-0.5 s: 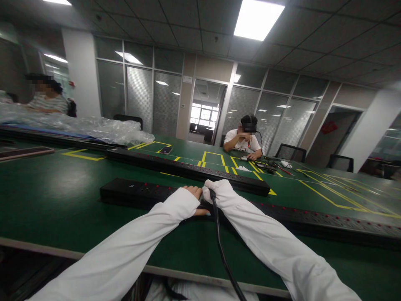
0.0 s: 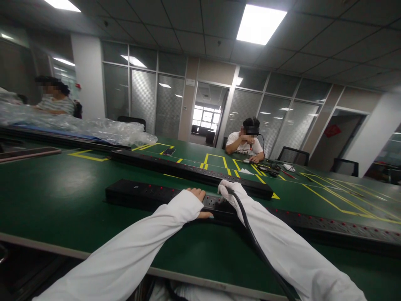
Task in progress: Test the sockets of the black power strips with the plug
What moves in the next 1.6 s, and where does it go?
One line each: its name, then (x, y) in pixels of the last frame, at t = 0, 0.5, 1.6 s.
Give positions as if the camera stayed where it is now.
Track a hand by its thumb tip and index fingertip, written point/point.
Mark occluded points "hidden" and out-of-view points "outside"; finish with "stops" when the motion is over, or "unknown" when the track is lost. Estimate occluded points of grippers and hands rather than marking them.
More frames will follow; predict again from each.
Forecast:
black plug with cable: (229, 191) (228, 199) (223, 203)
right hand: (222, 188)/(221, 192) (220, 190)/(219, 191) (215, 194)/(216, 190)

